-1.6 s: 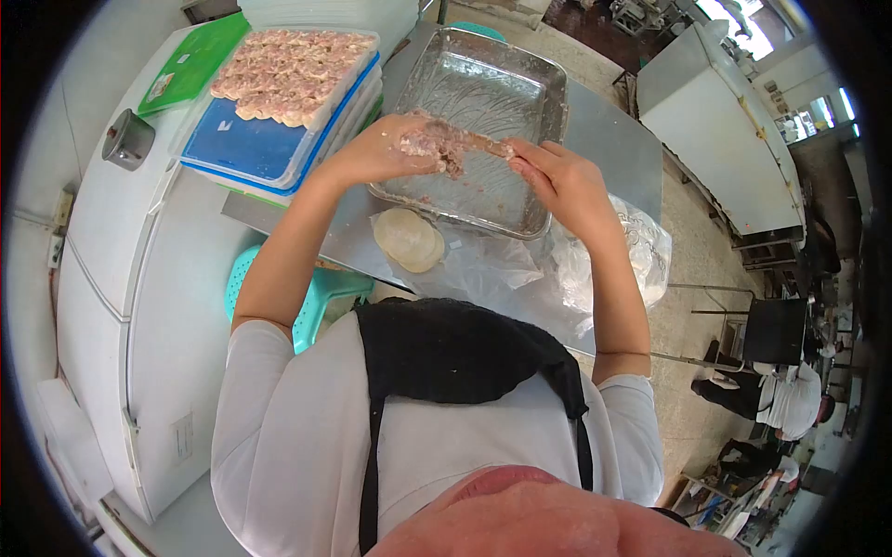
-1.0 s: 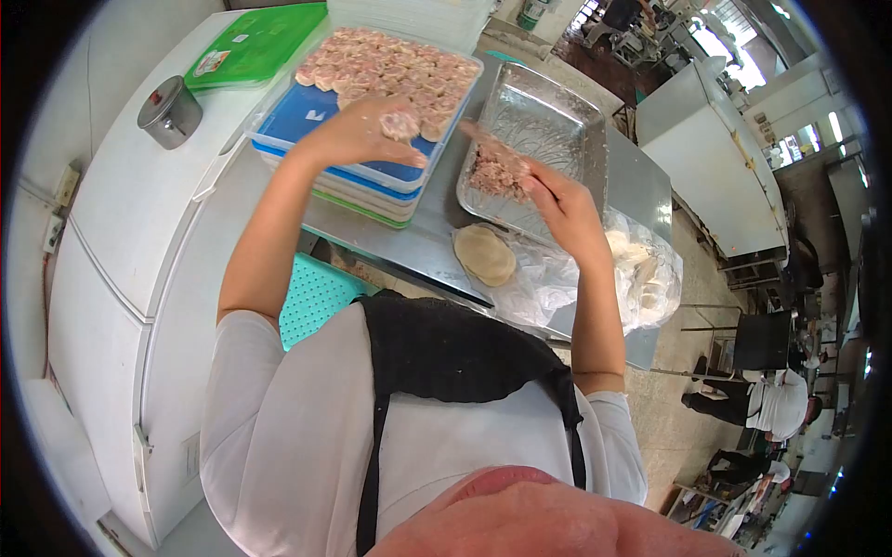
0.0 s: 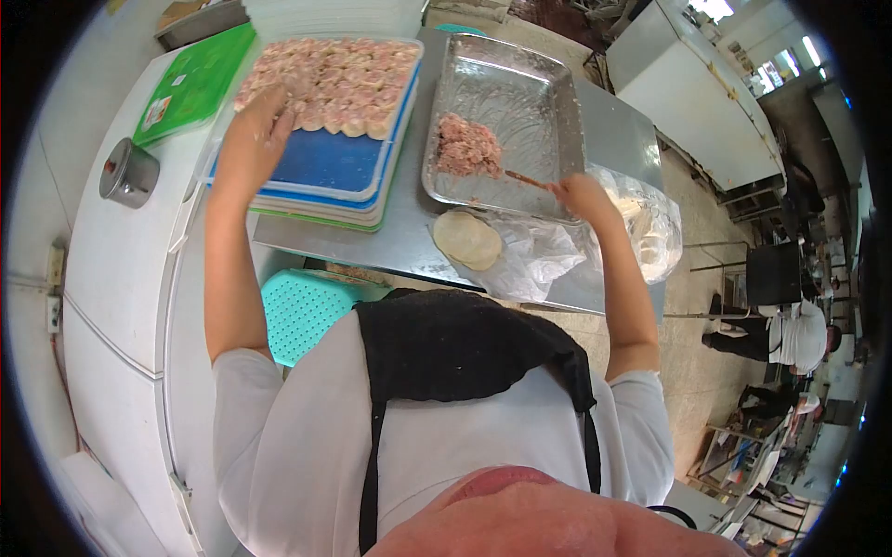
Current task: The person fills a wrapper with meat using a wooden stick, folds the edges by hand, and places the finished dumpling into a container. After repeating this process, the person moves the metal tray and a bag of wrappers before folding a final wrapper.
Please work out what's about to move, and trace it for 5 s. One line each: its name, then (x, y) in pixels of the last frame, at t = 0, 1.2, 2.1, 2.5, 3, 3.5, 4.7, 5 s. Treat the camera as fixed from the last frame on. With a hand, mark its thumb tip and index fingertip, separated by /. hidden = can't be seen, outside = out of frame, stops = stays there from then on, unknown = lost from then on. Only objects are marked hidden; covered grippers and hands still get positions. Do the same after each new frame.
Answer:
wooden spreading stick: (531, 181) (504, 187) (468, 198) (511, 148) (533, 178) (521, 143) (526, 145) (567, 152)
round dumpling wrapper: (467, 240) (467, 240) (451, 236) (471, 159) (461, 158) (467, 151) (464, 130) (504, 140)
left hand: (288, 113)/(291, 86) (486, 237)/(489, 226) (446, 210)/(456, 213) (453, 129)/(476, 129) (433, 124)/(469, 122) (451, 120)/(473, 114) (451, 92)/(474, 102) (539, 145)/(535, 103)
right hand: (550, 181)/(564, 192) (524, 186)/(530, 189) (482, 196)/(494, 201) (523, 159)/(514, 158) (557, 180)/(551, 171) (539, 154)/(535, 140) (548, 153)/(541, 140) (589, 159)/(573, 158)

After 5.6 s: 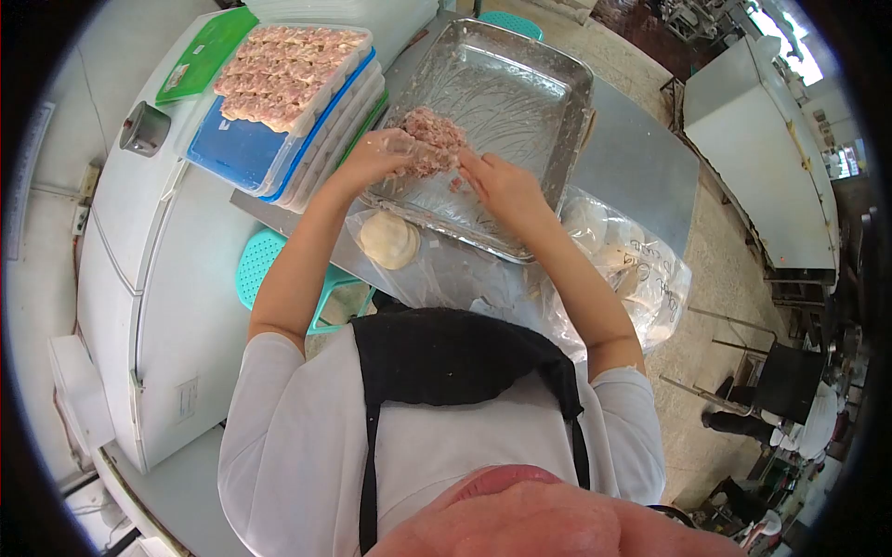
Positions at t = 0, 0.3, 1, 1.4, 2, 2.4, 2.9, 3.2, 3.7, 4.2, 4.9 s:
wooden spreading stick: (454, 153) (490, 151) (492, 181) (395, 175) (238, 154) (416, 170) (412, 191) (418, 164) (451, 184) (492, 162) (469, 165)
round dumpling wrapper: (400, 150) (405, 145) (409, 149) (371, 157) (248, 134) (225, 141) (313, 168) (377, 156) (415, 174) (399, 152) (412, 157)
left hand: (417, 152)/(412, 148) (425, 156)/(424, 122) (413, 170)/(419, 132) (376, 182)/(392, 144) (247, 170)/(260, 134) (222, 161)/(222, 125) (313, 201)/(317, 163) (394, 194)/(401, 164) (428, 198)/(437, 176) (416, 174)/(414, 133) (427, 176)/(426, 150)
right hand: (474, 163)/(469, 152) (517, 167)/(512, 154) (517, 190)/(517, 182) (436, 197)/(438, 176) (251, 179)/(269, 151) (418, 167)/(436, 176) (422, 189)/(437, 213) (442, 187)/(443, 178) (483, 193)/(478, 182) (517, 176)/(520, 168) (491, 189)/(495, 179)

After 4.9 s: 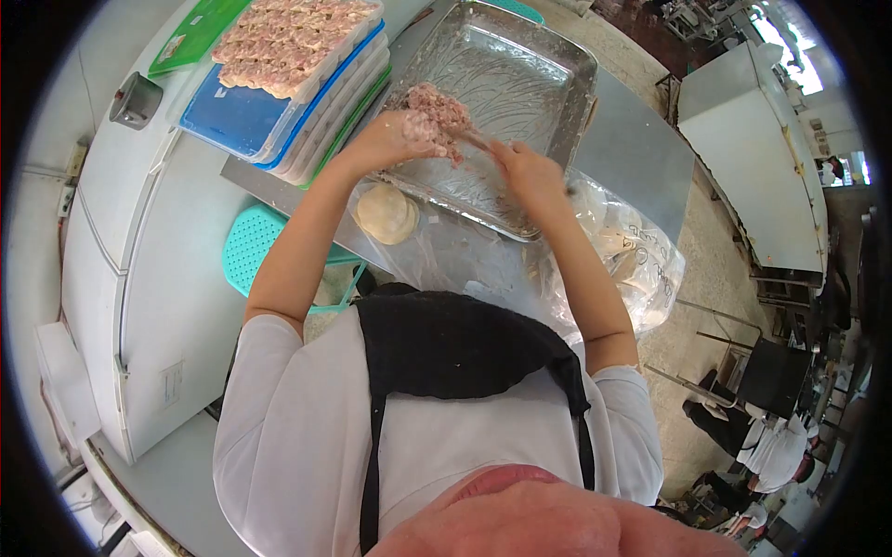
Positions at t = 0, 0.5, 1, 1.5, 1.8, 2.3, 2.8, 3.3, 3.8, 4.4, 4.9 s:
wooden spreading stick: (475, 141) (428, 155) (316, 104) (393, 147) (417, 181) (432, 199) (478, 186) (530, 168) (489, 108) (476, 143) (454, 157)
round dumpling wrapper: (417, 130) (400, 140) (299, 109) (191, 86) (208, 71) (219, 72) stops
pile of pink minced meat: (439, 113) (439, 113) (439, 113) (439, 113) (439, 113) (439, 113) (439, 113) (439, 113) (439, 113) (429, 142) (412, 151)
left hand: (433, 148)/(432, 123) (423, 168)/(437, 137) (306, 134)/(311, 87) (191, 99)/(190, 68) (205, 79)/(199, 43) (216, 81)/(219, 45) (207, 85)/(209, 51) (260, 72)/(265, 50) (394, 118)/(386, 91) (381, 139)/(385, 117) (381, 223)/(392, 205)
right hand: (497, 165)/(500, 156) (472, 174)/(468, 158) (343, 139)/(345, 107) (390, 181)/(406, 158) (407, 210)/(420, 192) (421, 227)/(433, 213) (481, 216)/(484, 204) (549, 201)/(557, 181) (509, 114)/(515, 117) (492, 142)/(504, 148) (474, 155)/(486, 160)

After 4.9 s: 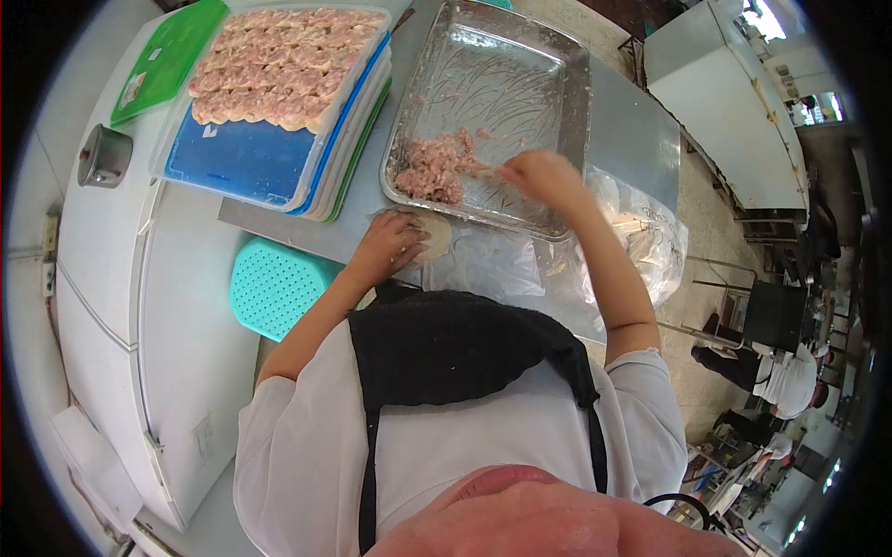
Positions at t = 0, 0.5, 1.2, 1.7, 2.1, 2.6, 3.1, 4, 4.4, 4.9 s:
wooden spreading stick: (484, 170) (521, 137) (459, 107) (466, 118) (469, 157) (520, 147) (529, 161) (464, 186) (510, 149) (472, 192)
round dumpling wrapper: (426, 237) (425, 234) (393, 116) (410, 129) (399, 116) stops
pile of pink minced meat: (436, 167) (439, 167) (439, 167) (439, 167) (435, 167) (430, 171) (430, 171) (435, 169) (459, 151) (455, 155)
left hand: (418, 245)/(427, 226) (421, 219)/(424, 213) (386, 115)/(380, 98) (399, 120)/(403, 111) (398, 115)/(392, 95) (396, 117)/(388, 94) stops
right hand: (506, 167)/(514, 169) (536, 159)/(540, 165) (482, 123)/(480, 120) (492, 131)/(493, 132) (480, 149)/(474, 144) (533, 170)/(534, 168) (553, 177)/(554, 182) (476, 194)/(478, 195) (528, 146)/(537, 155) (486, 196)/(496, 198)

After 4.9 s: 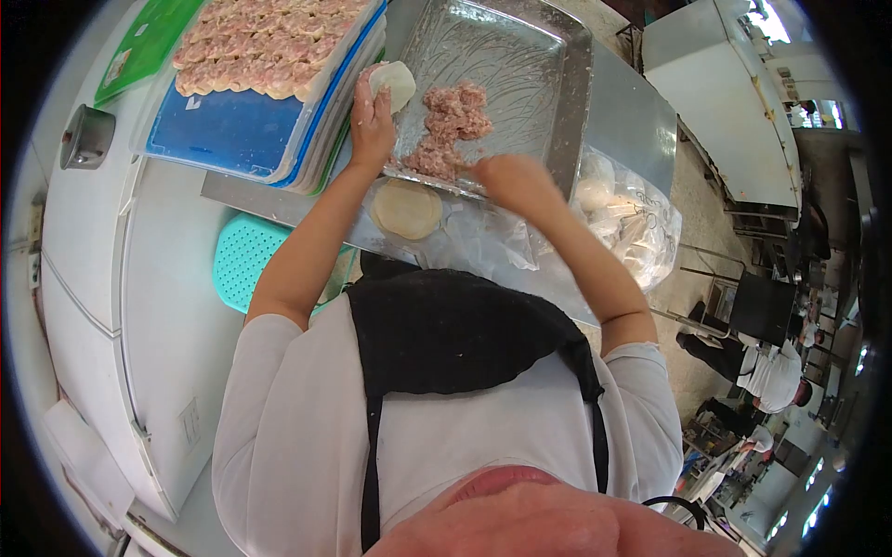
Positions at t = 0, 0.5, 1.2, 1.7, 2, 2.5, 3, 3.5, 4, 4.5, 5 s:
wooden spreading stick: (466, 166) (445, 174) (490, 128) (550, 130) (549, 150) (521, 134) (538, 166) (269, 190) (161, 177) (381, 115) (406, 136)
round dumpling wrapper: (392, 86) (395, 87) (435, 111) (468, 94) (487, 127) (450, 119) (448, 136) (246, 155) (176, 148) (136, 98) (161, 89)
left hand: (385, 81)/(383, 62) (384, 82)/(386, 64) (388, 77)/(438, 72) (445, 70)/(462, 65) (511, 144)/(519, 96) (477, 138)/(467, 114) (474, 173)/(471, 147) (276, 198)/(276, 136) (181, 192)/(189, 132) (142, 110)/(131, 81) (157, 89)/(153, 64)
right hand: (481, 170)/(491, 174) (449, 168)/(461, 174) (512, 161)/(514, 146) (570, 150)/(560, 128) (580, 172)/(562, 153) (548, 152)/(543, 136) (573, 202)/(579, 170) (340, 240)/(333, 187) (197, 220)/(198, 163) (396, 164)/(417, 138) (413, 187)/(425, 165)

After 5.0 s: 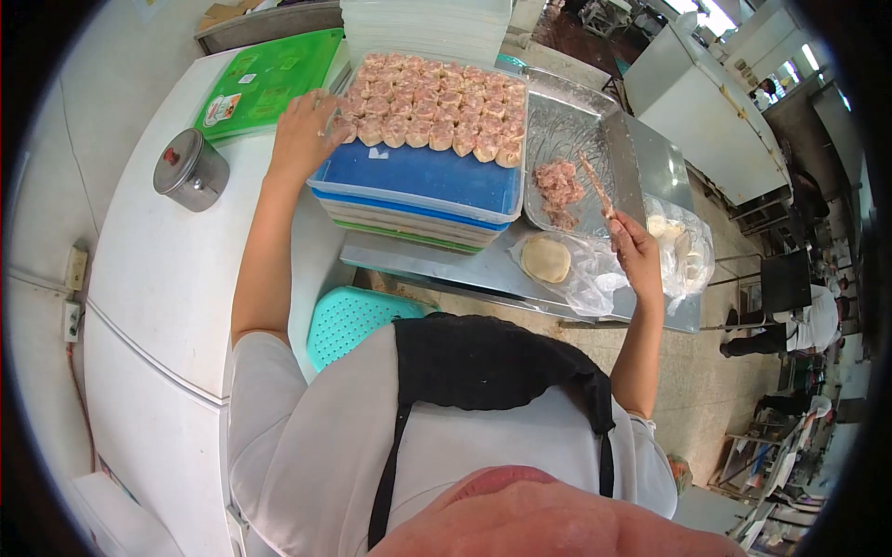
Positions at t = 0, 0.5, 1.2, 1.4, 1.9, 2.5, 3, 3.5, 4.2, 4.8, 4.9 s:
wooden spreading stick: (598, 189) (604, 195) (610, 191) (597, 170) (602, 213) (609, 192) (608, 190) (604, 199) (597, 213) (604, 189) (594, 186)
round dumpling wrapper: (545, 258) (545, 258) (545, 258) (545, 258) (551, 259) (555, 259) (539, 205) (524, 175) (532, 174) (554, 179) (571, 171)
pile of pink minced meat: (559, 189) (559, 189) (559, 189) (559, 189) (582, 204) (591, 205) (591, 216) (575, 215) (584, 210) (594, 216) (594, 216)
left hand: (343, 127)/(341, 100) (353, 141)/(349, 103) (608, 264)/(616, 236) (584, 272)/(587, 255) (569, 257)/(567, 249) (574, 241)/(567, 237) (560, 191)/(561, 191) (536, 163)/(523, 157) (545, 165)/(544, 160) (556, 159)/(564, 156) (564, 148)/(584, 146)
right hand: (613, 218)/(606, 208) (619, 224)/(611, 214) (630, 199)/(625, 194) (612, 181)/(608, 178) (617, 210)/(613, 209) (624, 192)/(621, 192) (626, 191)/(627, 192) (593, 203)/(592, 203) (606, 211)/(602, 218) (618, 193)/(604, 199) (607, 196)/(594, 193)

